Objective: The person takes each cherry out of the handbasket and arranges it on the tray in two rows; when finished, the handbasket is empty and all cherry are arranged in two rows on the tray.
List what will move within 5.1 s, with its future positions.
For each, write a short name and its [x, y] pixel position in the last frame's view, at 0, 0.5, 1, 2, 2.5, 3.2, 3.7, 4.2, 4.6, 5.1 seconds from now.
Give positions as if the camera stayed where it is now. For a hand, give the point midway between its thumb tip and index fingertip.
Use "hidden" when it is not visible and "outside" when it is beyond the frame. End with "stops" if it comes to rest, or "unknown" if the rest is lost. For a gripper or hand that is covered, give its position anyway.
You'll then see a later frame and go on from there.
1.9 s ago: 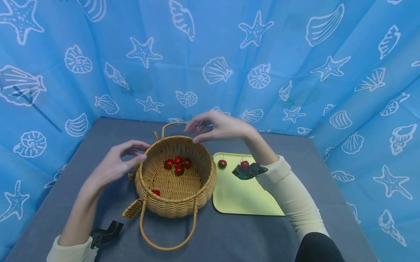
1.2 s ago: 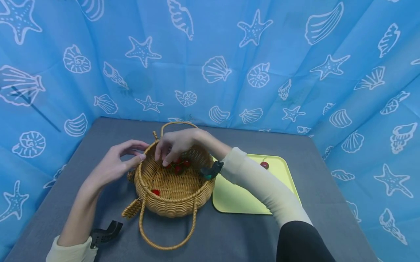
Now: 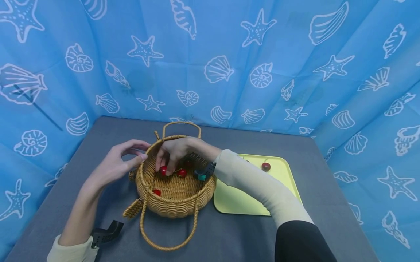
red cherry: [163, 170] [163, 170] [174, 155] [247, 139] [275, 148] [285, 161] [286, 161] [284, 167] stops
right hand: [166, 173] [164, 173] [177, 156] [251, 142] [278, 150] [287, 161] [288, 163] [287, 169] stops

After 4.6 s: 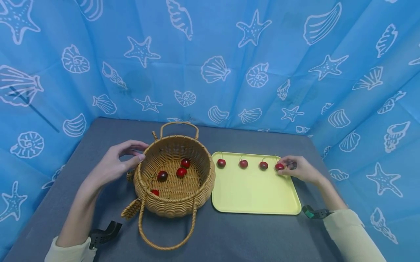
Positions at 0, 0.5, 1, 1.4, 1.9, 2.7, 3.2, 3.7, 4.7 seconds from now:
right hand: [282, 169] [282, 168] [282, 161] [265, 148] [231, 136] [161, 147] [160, 169] [165, 175] [162, 177]

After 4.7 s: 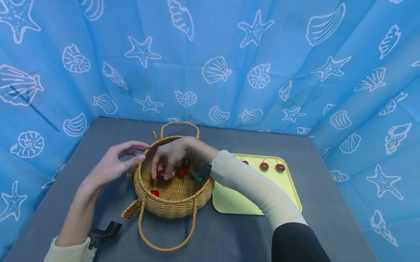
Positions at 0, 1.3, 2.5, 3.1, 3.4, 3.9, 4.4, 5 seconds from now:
dark red cherry: [160, 173] [227, 145] [226, 182] [225, 185] stops
right hand: [163, 178] [230, 148] [229, 185] [228, 187] [229, 187] [231, 169] [212, 153] [167, 156]

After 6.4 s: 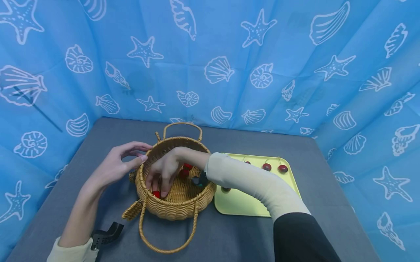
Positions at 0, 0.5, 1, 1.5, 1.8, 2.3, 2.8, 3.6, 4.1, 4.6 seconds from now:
red cherry: [156, 194] [156, 193] [159, 179] [185, 157] [210, 148] [239, 156] [250, 164] [252, 169] [252, 167] [249, 176]
right hand: [160, 194] [160, 193] [162, 183] [188, 160] [214, 152] [241, 161] [254, 167] [254, 169] [255, 168] [251, 180]

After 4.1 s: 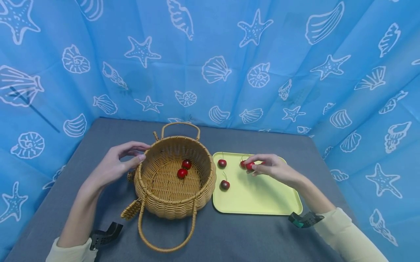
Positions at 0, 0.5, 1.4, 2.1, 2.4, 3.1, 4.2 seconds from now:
red cherry: [250, 166] [247, 175] [248, 185] stops
right hand: [252, 167] [249, 178] [252, 189] [239, 157] [214, 152] [167, 161] [172, 178]

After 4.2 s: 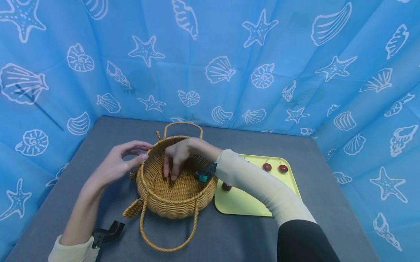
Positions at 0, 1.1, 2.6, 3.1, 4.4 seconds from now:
bright red cherry: hidden [178, 197] [198, 157] [236, 152] [270, 183]
right hand: [174, 177] [181, 195] [203, 159] [242, 154] [273, 186]

